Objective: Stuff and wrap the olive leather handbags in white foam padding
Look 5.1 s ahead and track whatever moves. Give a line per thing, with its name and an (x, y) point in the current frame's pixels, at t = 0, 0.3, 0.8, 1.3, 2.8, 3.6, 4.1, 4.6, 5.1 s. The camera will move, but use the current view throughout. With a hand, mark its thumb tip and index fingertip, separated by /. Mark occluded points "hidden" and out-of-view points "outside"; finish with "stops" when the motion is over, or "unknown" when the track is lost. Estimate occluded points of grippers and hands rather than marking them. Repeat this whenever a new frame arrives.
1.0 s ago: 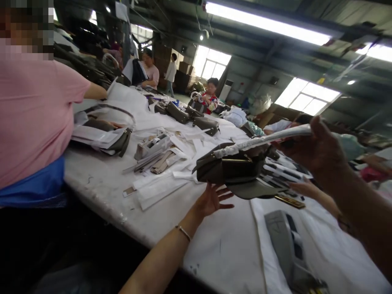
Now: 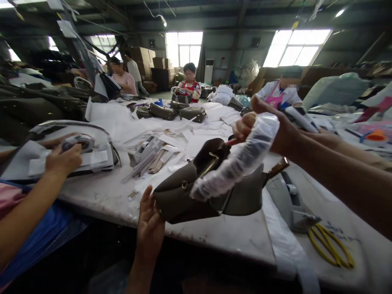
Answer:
olive handbag with wrapped handle: (205, 189) (205, 195) (204, 188) (224, 199) (224, 202) (224, 201) (221, 196) stops
white foam sheet: (211, 131) (211, 131) (211, 131) (211, 131) (211, 131) (211, 131) (211, 138) (215, 134) (249, 126)
left hand: (161, 209)/(152, 188) (189, 246)/(194, 233) (179, 177)/(177, 170) (210, 215)/(209, 201) (210, 219)/(206, 197) (228, 213)/(228, 197) (228, 212)/(226, 199) (226, 210)/(227, 198) (226, 209)/(228, 199)
right hand: (251, 95)/(262, 128) (210, 135)/(211, 147) (219, 215)/(212, 193) (237, 218)/(231, 198) (217, 220)/(212, 199) (227, 170)/(224, 172) (203, 156)/(200, 152) (208, 143)/(208, 144) (240, 171)/(235, 172)

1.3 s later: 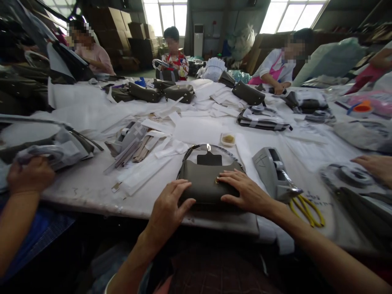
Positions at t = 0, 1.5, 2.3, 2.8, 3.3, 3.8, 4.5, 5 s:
white foam sheet: (196, 131) (196, 131) (196, 131) (197, 128) (198, 123) (208, 139) (210, 178) (211, 178)
left hand: (194, 200)/(194, 186) (198, 201)/(193, 181) (216, 194)/(216, 179) (216, 193)/(214, 181) (213, 192)/(214, 180) (213, 190)/(216, 181) (200, 203)/(207, 196) (205, 193)/(213, 188)
right hand: (223, 199)/(218, 180) (205, 201)/(200, 182) (214, 153)/(211, 154) (192, 139)/(188, 136) (196, 124)/(195, 126) (225, 153)/(221, 154) (207, 196)/(201, 195) (207, 194)/(201, 192)

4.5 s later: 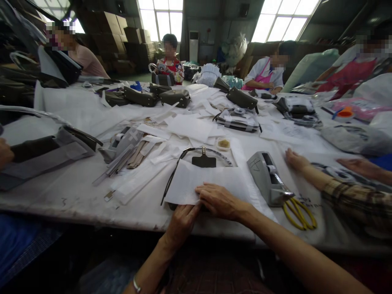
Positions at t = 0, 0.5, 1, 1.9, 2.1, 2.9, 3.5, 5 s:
left hand: (195, 211)/(203, 202) (200, 200)/(209, 195) (198, 197)/(206, 193) (204, 194)/(207, 191) (201, 191)/(204, 189) (202, 196)/(205, 192) (202, 198)/(201, 199) (198, 198)/(204, 201)
right hand: (202, 203)/(197, 202) (203, 201)/(196, 200) (207, 190)/(204, 190) (208, 187)/(203, 189) (213, 191)/(207, 187) (209, 190)/(203, 190) (206, 195)/(207, 199) (205, 192)/(205, 194)

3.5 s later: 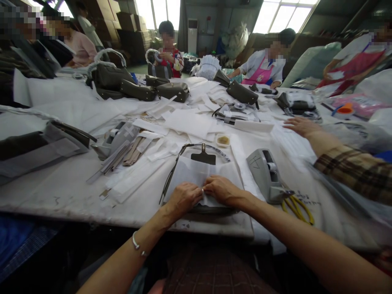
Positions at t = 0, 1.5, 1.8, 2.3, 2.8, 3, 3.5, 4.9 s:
right hand: (206, 192)/(206, 196) (204, 189)/(205, 191) (204, 190)/(204, 191) (204, 191)/(205, 191) (207, 190)/(206, 189) (208, 181)/(206, 185) (206, 171)/(206, 172) (201, 167)/(204, 168)

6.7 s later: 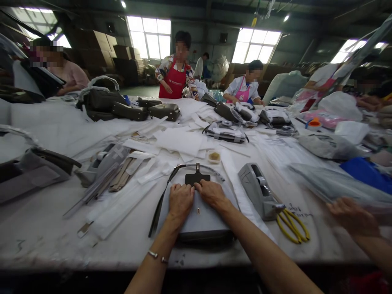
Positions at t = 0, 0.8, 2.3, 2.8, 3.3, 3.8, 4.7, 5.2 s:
olive handbag with wrapped handle: (196, 209) (199, 212) (200, 216) (197, 211) (198, 217) (198, 217) (196, 209) (197, 207)
left hand: (193, 188)/(191, 193) (182, 187)/(183, 187) (200, 222)/(202, 216) (204, 235)/(204, 221) (203, 238)/(203, 226) (203, 238)/(202, 228) (196, 218)/(204, 205) (186, 225)/(203, 214)
right hand: (196, 184)/(201, 188) (197, 176)/(193, 185) (191, 193)/(187, 187) (193, 193)/(189, 189) (200, 218)/(193, 219) (199, 217)/(198, 217) (217, 218)/(204, 211) (218, 220)/(204, 214)

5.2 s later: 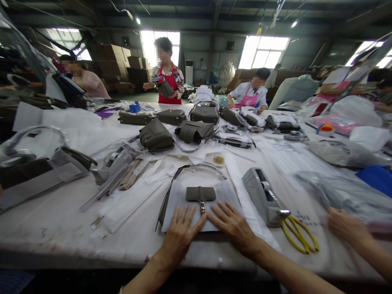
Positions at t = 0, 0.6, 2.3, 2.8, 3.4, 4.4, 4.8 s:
folded white foam strip: hidden (235, 163) hidden (237, 160) (217, 182) (205, 214) (206, 217)
left hand: (188, 225)/(205, 215) (210, 239)/(210, 218) unknown
right hand: (220, 223)/(206, 215) (223, 230)/(207, 215) unknown

